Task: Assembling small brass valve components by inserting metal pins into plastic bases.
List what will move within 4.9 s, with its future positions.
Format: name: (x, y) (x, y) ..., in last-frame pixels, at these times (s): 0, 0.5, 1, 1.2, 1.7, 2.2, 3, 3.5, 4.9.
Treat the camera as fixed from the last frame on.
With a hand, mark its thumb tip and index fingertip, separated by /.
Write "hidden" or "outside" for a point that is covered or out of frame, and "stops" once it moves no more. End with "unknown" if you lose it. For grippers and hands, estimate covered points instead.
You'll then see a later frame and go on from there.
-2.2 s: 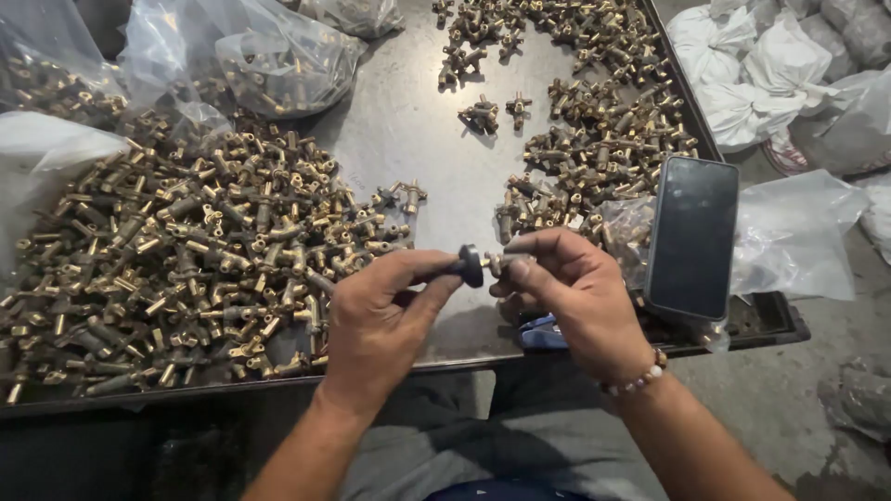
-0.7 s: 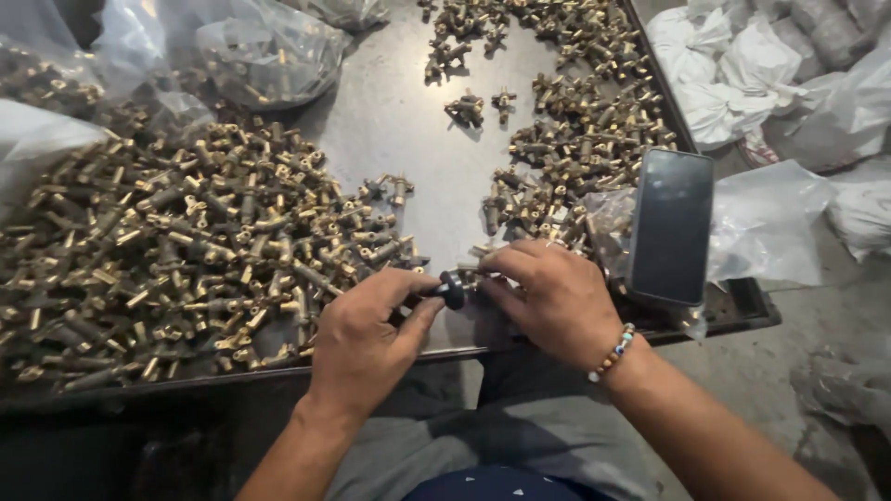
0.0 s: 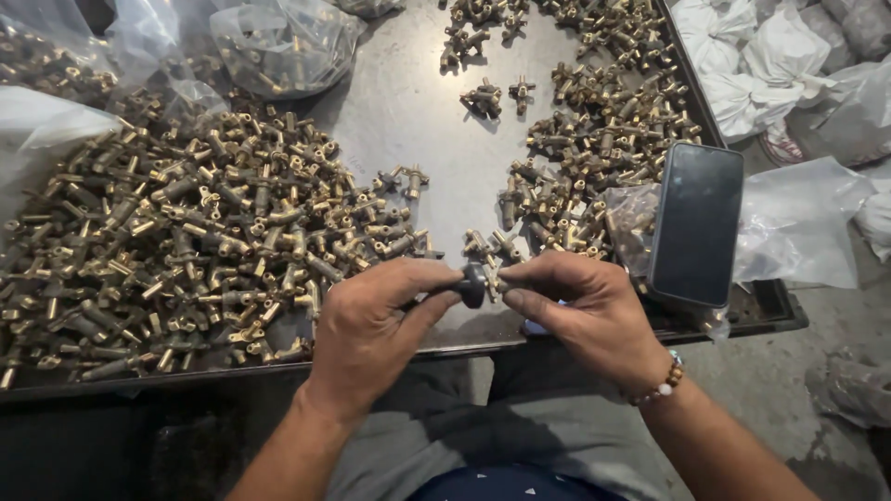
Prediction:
black round-headed knob tool: (472, 285) (482, 297) (378, 248) (421, 249) (471, 258) (463, 267) (430, 271) (477, 256) (389, 259)
brass valve: hidden hidden hidden (464, 244) (503, 255) (492, 263) hidden hidden hidden
brass valve: hidden hidden hidden hidden hidden hidden (536, 164) (512, 245) hidden
left hand: (452, 296)/(452, 273) (465, 311)/(466, 287) (365, 268)/(352, 247) (408, 267)/(400, 244) (454, 269)/(453, 248) (444, 272)/(449, 261) (415, 287)/(406, 269) (460, 275)/(453, 246) (374, 276)/(362, 252)
right hand: (515, 300)/(506, 279) (514, 299)/(503, 293) (504, 243)/(465, 235) (483, 246)/(478, 234) (518, 261)/(507, 255) (518, 265)/(509, 246) (534, 169)/(533, 161) (533, 244)/(526, 227) (490, 179)/(505, 122)

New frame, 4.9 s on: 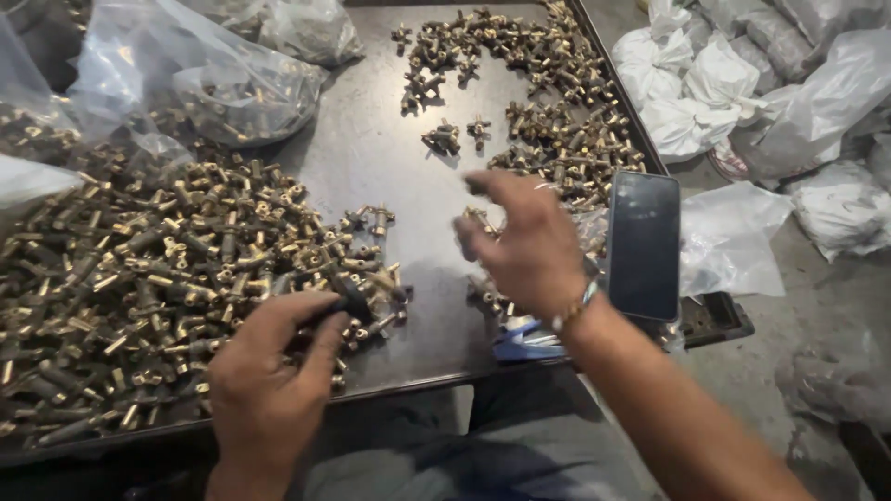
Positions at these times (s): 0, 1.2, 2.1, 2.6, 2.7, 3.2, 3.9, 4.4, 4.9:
black round-headed knob tool: (352, 299) (446, 303) (372, 285) (435, 297) (442, 303) (468, 342) (397, 317) (451, 312) (464, 322)
brass valve: hidden (468, 236) (470, 230) (469, 301) (472, 303) (494, 345) hidden hidden hidden
brass valve: hidden hidden hidden hidden hidden (487, 291) (483, 289) (486, 317) (489, 324)
left hand: (338, 317)/(325, 294) (427, 311)/(431, 296) (356, 307)/(344, 288) (421, 309)/(417, 286) (425, 315)/(425, 293) (448, 351)/(447, 332) (383, 334)/(374, 314) (437, 328)/(434, 305) (446, 338)/(442, 313)
right hand: (444, 219)/(454, 166) (489, 307)/(479, 286) (465, 253)/(485, 231) (482, 313)/(482, 295) (488, 321)/(486, 303) (504, 348)/(497, 332) (486, 311)/(507, 295) (503, 318)/(492, 309) (505, 321)/(490, 318)

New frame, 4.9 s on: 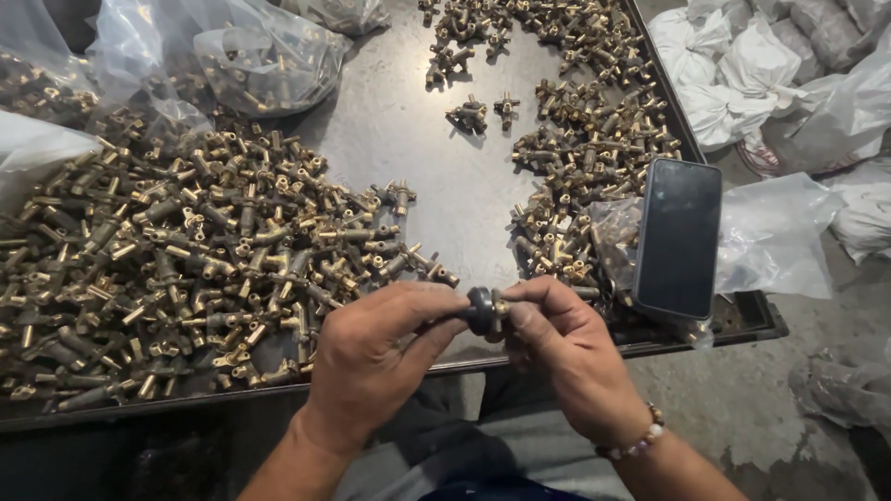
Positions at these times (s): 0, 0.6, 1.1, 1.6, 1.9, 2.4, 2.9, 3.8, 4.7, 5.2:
black round-headed knob tool: (480, 310) (485, 332) (461, 329) (458, 274) (422, 228) (444, 281) (473, 264) (482, 300) (445, 302) (430, 271)
brass valve: (504, 312) (515, 335) hidden hidden hidden hidden hidden hidden hidden hidden
handful of brass valves: hidden (553, 256) (553, 236) (513, 244) (499, 248) (519, 263) (527, 249) (527, 249) hidden hidden
brass valve: hidden hidden hidden hidden hidden hidden (519, 244) (511, 301) hidden hidden
brass valve: hidden hidden hidden hidden hidden hidden hidden hidden (493, 237) (477, 262)
left hand: (461, 326)/(458, 300) (457, 354)/(467, 330) (447, 345)/(440, 326) (434, 267)/(450, 264) (395, 217)/(411, 215) (421, 288)/(425, 283) (458, 273)/(454, 257) (463, 312)/(464, 286) (434, 318)/(428, 300) (416, 289)/(411, 265)
right hand: (521, 309)/(504, 305) (520, 310)/(509, 343) (534, 258)/(559, 193) (501, 266)/(510, 231) (500, 277)/(498, 246) (494, 248)/(468, 232) (536, 254)/(536, 227) (518, 302)/(515, 290) (479, 254)/(496, 239) (485, 279)/(472, 255)

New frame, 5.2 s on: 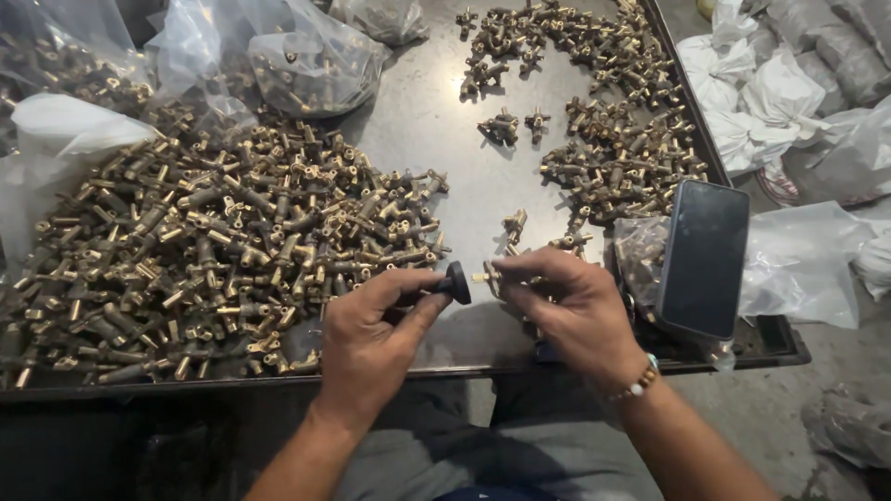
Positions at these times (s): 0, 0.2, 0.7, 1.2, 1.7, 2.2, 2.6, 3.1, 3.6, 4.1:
black round-headed knob tool: (457, 283) (472, 293) (485, 312) (438, 308) (466, 282) (490, 309) (489, 318) (496, 325) (490, 337) (463, 311)
brass valve: (501, 277) (505, 292) (511, 314) hidden hidden hidden hidden hidden hidden hidden
brass valve: (514, 227) (514, 227) (514, 227) (514, 227) (509, 244) (511, 307) (515, 318) (517, 328) (513, 334) (497, 250)
left hand: (442, 299)/(439, 275) (456, 307)/(457, 286) (465, 323)/(465, 305) (426, 326)/(417, 307) (452, 297)/(443, 276) (473, 320)/(473, 298) (470, 333)/(472, 311) (478, 339)/(478, 317) (471, 335)/(478, 328) (452, 325)/(443, 310)
right hand: (509, 294)/(497, 269) (517, 308)/(504, 282) (517, 321)/(508, 301) (502, 233)/(500, 166) (517, 258)/(510, 246) (525, 323)/(512, 296) (532, 331)/(517, 304) (519, 336)/(511, 318) (523, 347)/(518, 322) (542, 265)/(521, 244)

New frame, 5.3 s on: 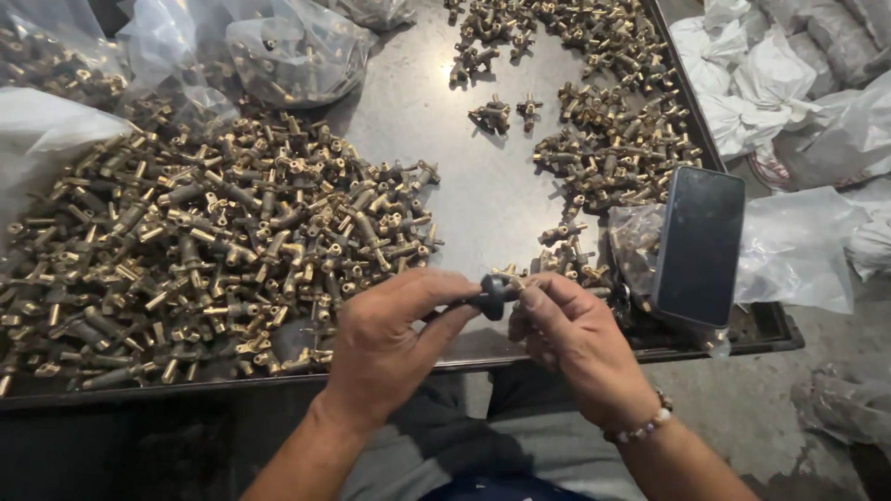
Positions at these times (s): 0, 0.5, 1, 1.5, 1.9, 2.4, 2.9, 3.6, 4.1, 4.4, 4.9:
black round-headed knob tool: (493, 295) (489, 300) (501, 320) (486, 321) (492, 325) (444, 307) (457, 299) (474, 303) (477, 308) (486, 314) (479, 326)
brass valve: (521, 288) (528, 313) (532, 331) (515, 320) (519, 333) hidden hidden hidden hidden hidden hidden
brass valve: hidden (509, 279) (509, 279) (509, 279) (509, 279) (503, 271) (496, 263) (503, 303) (504, 307) (513, 317) (502, 323)
left hand: (471, 311)/(473, 286) (468, 314)/(473, 291) (473, 332)/(484, 309) (469, 335)/(471, 310) (469, 338)/(474, 318) (430, 325)/(424, 308) (443, 315)/(434, 295) (457, 318)/(458, 297) (456, 314)/(460, 300) (467, 331)/(469, 309) (457, 329)/(468, 312)
right hand: (533, 293)/(514, 298) (542, 299)/(530, 303) (534, 311)/(522, 317) (525, 329)/(515, 314) (528, 322)/(518, 324) (482, 255)/(476, 206) (505, 267)/(502, 270) (519, 300)/(519, 293) (522, 300)/(516, 298) (520, 305)/(510, 313) (506, 329)/(507, 317)

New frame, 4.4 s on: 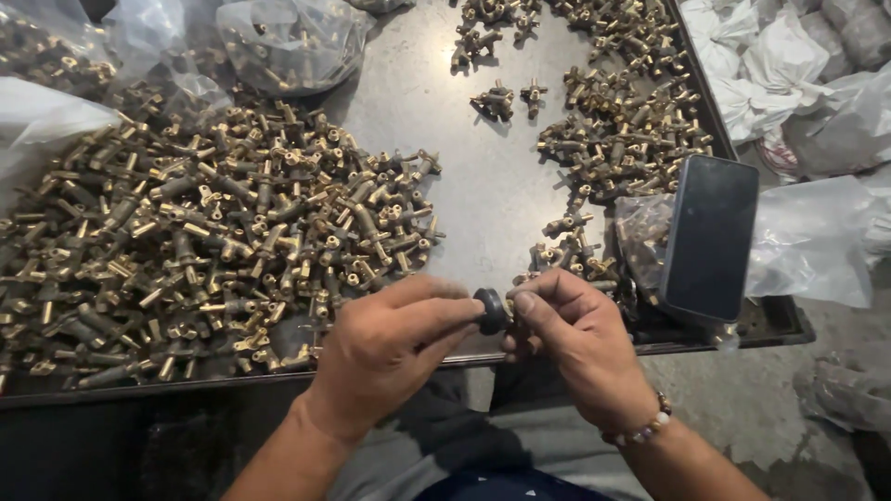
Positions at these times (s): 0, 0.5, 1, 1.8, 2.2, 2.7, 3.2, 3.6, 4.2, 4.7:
black round-headed knob tool: (490, 310) (483, 321) (446, 286) (459, 296) (485, 290) (491, 309) (504, 313) (441, 283) (448, 296) (484, 299)
brass valve: (517, 312) (506, 318) (478, 219) hidden hidden hidden hidden hidden hidden hidden
brass valve: (565, 224) (565, 224) (566, 216) (567, 204) (524, 287) (520, 305) (526, 317) (529, 198) hidden hidden
brass valve: hidden hidden hidden hidden hidden hidden hidden hidden (506, 283) (521, 295)
left hand: (470, 328)/(473, 305) (460, 324)/(471, 307) (435, 306)/(424, 290) (446, 313)/(440, 294) (469, 306)/(468, 285) (475, 326)/(472, 301) (485, 328)/(483, 305) (427, 306)/(415, 287) (432, 312)/(424, 295) (467, 314)/(466, 294)
right hand: (524, 300)/(514, 307) (510, 325)/(511, 312) (541, 225)/(511, 202) (547, 230)/(559, 221) (543, 289)/(538, 274) (527, 309)/(526, 301) (536, 309)/(526, 306) (543, 206)/(538, 195) (505, 311)/(508, 291) (541, 298)/(532, 280)

